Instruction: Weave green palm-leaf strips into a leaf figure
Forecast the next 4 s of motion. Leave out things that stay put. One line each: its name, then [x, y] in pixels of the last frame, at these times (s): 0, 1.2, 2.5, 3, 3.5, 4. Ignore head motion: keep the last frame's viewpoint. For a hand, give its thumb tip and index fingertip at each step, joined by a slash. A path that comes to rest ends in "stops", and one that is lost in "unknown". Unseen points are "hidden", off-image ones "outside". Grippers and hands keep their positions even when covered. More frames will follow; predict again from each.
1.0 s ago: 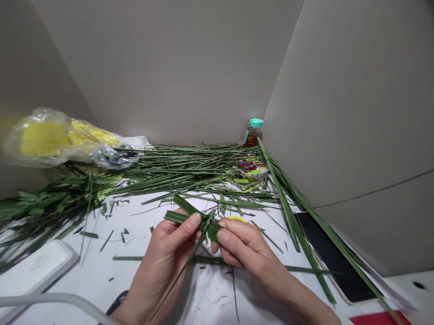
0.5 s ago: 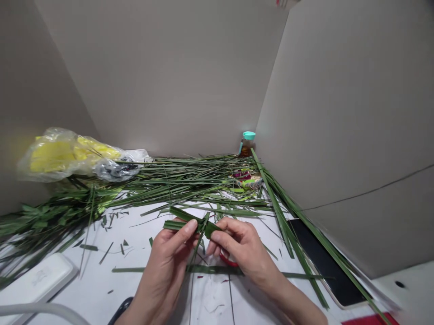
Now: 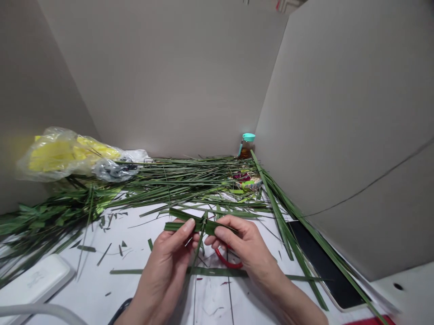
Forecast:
woven green palm-leaf figure: [201, 225] [185, 215] [181, 214] [182, 215] [190, 218] [182, 215]
thin palm-leaf rib: [230, 296] [230, 296] [230, 296] [230, 296] [228, 283] hidden
left hand: [193, 222]/[187, 230] [182, 207]/[185, 207] [182, 207]/[183, 210] [189, 218]/[183, 223] [199, 224]/[192, 229] [189, 218]/[184, 223]
right hand: [212, 226]/[211, 236] [255, 192]/[235, 203] [222, 244]/[223, 239] [222, 269]/[221, 277] [221, 270]/[223, 274] [224, 257]/[217, 262]

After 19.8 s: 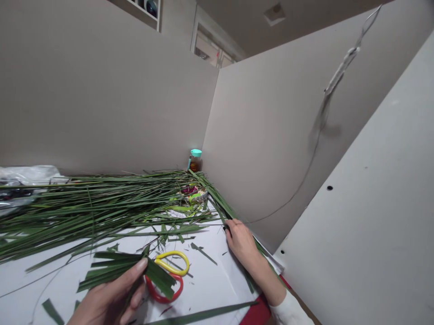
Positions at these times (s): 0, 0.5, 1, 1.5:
long thin dark thread: [302, 183] [302, 183] [292, 173] [311, 185]
right hand: [222, 231]/[224, 224] [223, 226]/[224, 219] [225, 249]/[224, 254] [267, 252]/[258, 248]

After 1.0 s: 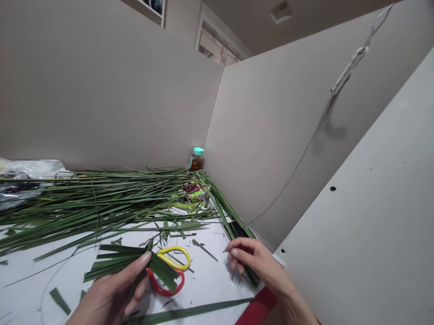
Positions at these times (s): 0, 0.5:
long thin dark thread: [295, 172] [314, 184]
right hand: [226, 246]/[225, 250] [268, 249]/[259, 245]

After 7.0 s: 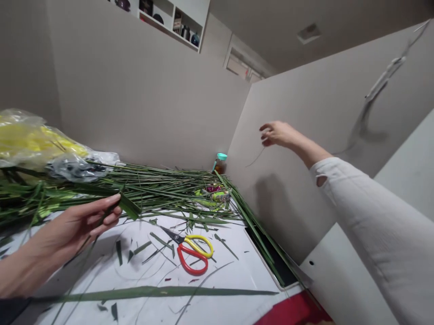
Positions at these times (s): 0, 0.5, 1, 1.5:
woven green palm-leaf figure: [115, 195] [124, 203] [123, 206] [144, 229]
long thin dark thread: [339, 153] [326, 139] [302, 158] [211, 180]
left hand: [119, 199]/[119, 199] [122, 208]/[125, 203] [128, 203]/[129, 206] [154, 226]/[137, 254]
right hand: [254, 141]/[255, 139] [257, 173]/[255, 172] [230, 171]/[220, 170] [162, 232]/[155, 225]

